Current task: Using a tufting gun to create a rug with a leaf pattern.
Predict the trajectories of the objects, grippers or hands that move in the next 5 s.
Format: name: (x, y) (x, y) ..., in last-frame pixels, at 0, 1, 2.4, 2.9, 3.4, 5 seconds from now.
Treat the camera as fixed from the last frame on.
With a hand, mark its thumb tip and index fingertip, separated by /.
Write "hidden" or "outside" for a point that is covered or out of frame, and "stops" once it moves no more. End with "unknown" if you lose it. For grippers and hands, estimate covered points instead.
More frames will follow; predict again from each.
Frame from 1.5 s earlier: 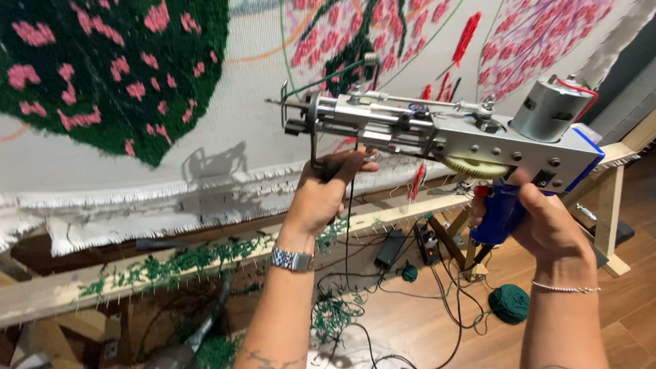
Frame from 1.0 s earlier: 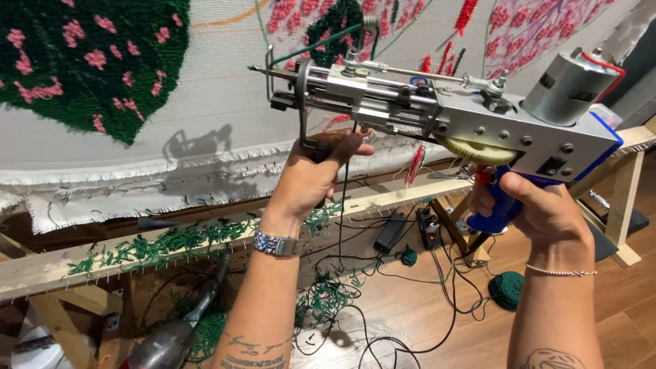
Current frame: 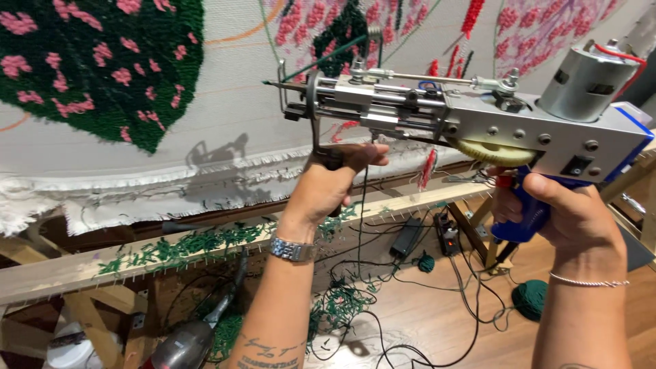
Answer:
silver tufting gun with blue handle: (487, 125) (512, 115) (471, 123) (424, 161) (413, 156) (555, 138)
left hand: (371, 149)/(386, 151) (385, 142)/(378, 166) (346, 119)/(346, 138) (317, 111)/(293, 134) (306, 107)/(282, 119) (417, 136)/(432, 118)
right hand: (534, 181)/(508, 172) (560, 188)/(538, 187) (474, 195)/(473, 177) (407, 234)/(413, 225) (392, 222)/(399, 208) (574, 231)/(556, 213)

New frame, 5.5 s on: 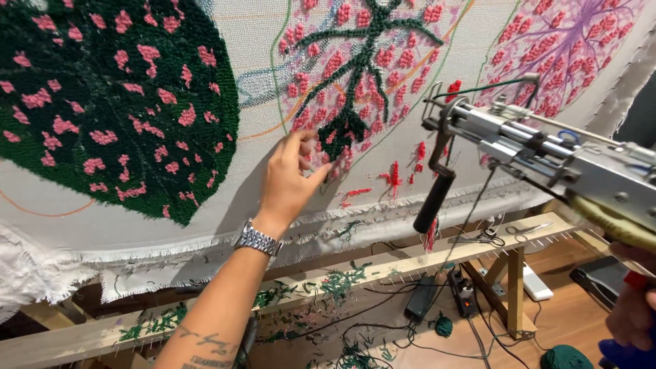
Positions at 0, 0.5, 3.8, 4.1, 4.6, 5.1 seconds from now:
silver tufting gun with blue handle: hidden hidden (598, 252) (563, 198) (519, 223) (507, 241)
left hand: (329, 166)/(313, 137) (339, 169)/(312, 132) outside/(382, 152) outside/(361, 158) (361, 255)/(340, 204) (398, 245)/(388, 214)

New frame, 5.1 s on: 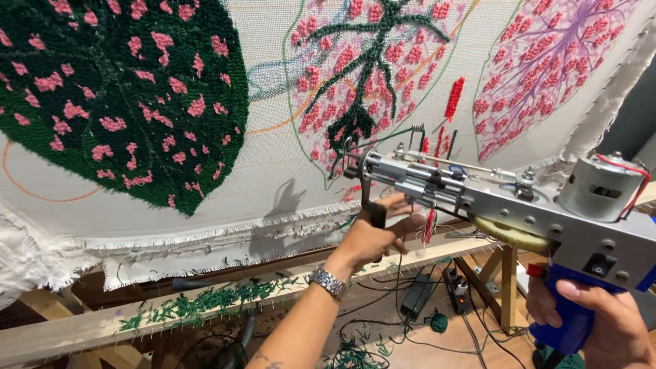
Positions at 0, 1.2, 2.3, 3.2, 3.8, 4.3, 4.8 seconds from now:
silver tufting gun with blue handle: (518, 213) (538, 228) (515, 215) (477, 193) (462, 194) (470, 190) (546, 221)
left hand: (416, 220)/(401, 194) (432, 225)/(437, 218) (420, 201)/(421, 205) (393, 184)/(390, 193) (380, 176)/(366, 197) (387, 169)/(372, 192) (453, 204)/(452, 195)
right hand: (566, 286)/(531, 268) (567, 287)/(554, 275) (533, 272)/(532, 266) (477, 245)/(479, 242) (454, 252)/(452, 249) (470, 253)/(466, 253) (566, 297)/(556, 281)

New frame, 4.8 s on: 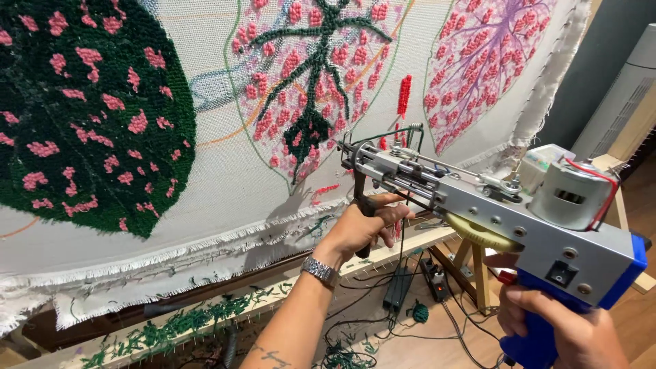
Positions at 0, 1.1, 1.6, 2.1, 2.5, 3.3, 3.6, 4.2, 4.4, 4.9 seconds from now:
silver tufting gun with blue handle: (492, 217) (475, 225) (464, 226) (446, 215) (442, 210) (440, 214) (410, 212) (390, 211) (389, 210) (421, 212)
left hand: (402, 209)/(404, 198) (397, 216)/(400, 222) (391, 230)/(391, 235) (380, 219)/(380, 223) (380, 213)/(377, 217) (376, 212)/(371, 211) (352, 198)/(347, 203) (313, 192)/(297, 208) (310, 188)/(295, 202) (332, 195)/(321, 209)
right hand: (516, 292)/(508, 275) (501, 299)/(496, 283) (494, 298)/(486, 273) (469, 286)/(466, 272) (467, 283)/(463, 272) (460, 280)/(457, 270) (425, 274)/(430, 265) (401, 272)/(401, 262) (400, 270)/(400, 266) (439, 277)/(432, 252)

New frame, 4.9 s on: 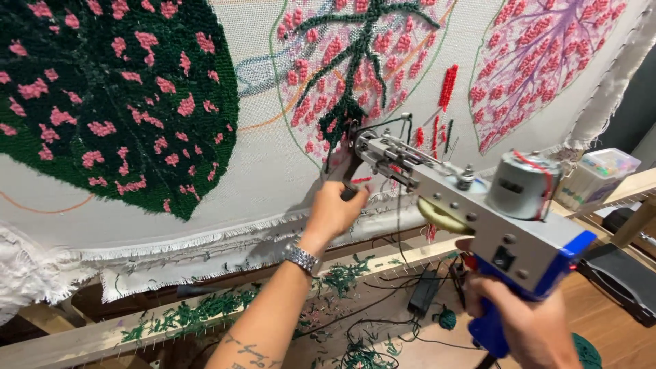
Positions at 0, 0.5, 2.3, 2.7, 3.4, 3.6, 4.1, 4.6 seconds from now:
silver tufting gun with blue handle: (463, 213) (522, 219) (571, 243) (567, 236) (531, 217) (516, 213) (493, 204) (447, 195)
left hand: (367, 190)/(355, 202) (435, 207)/(446, 209) (456, 237)/(464, 245) (456, 248)/(454, 250) (440, 217)/(444, 223) (431, 212)/(436, 218) (421, 202)/(424, 212) (380, 186)/(369, 181)
right hand: (479, 283)/(473, 256) (560, 305)/(548, 271) unknown

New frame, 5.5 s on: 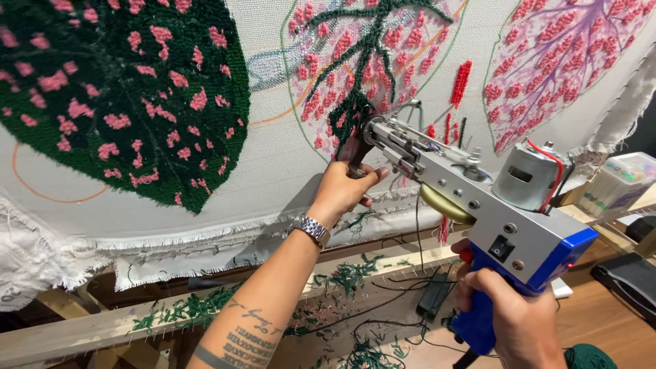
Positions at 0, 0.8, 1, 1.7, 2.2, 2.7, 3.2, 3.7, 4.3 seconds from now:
silver tufting gun with blue handle: (463, 197) (567, 218) (590, 219) (628, 213) (627, 215) (617, 214) (618, 237) (602, 256) (551, 246)
left hand: (387, 173)/(374, 179) (455, 208)/(465, 199) (447, 196)/(455, 192) (370, 129)/(367, 129) (382, 152)/(369, 142) (383, 130)/(373, 128) (389, 168)/(387, 168) (453, 232)/(463, 239) (422, 242)/(429, 247)
right hand: (475, 274)/(468, 249) (606, 325)/(582, 281) (633, 331)/(603, 282) outside/(616, 280) outside/(604, 272) outside/(606, 277) outside/(627, 300) outside/(618, 294) outside/(652, 258)

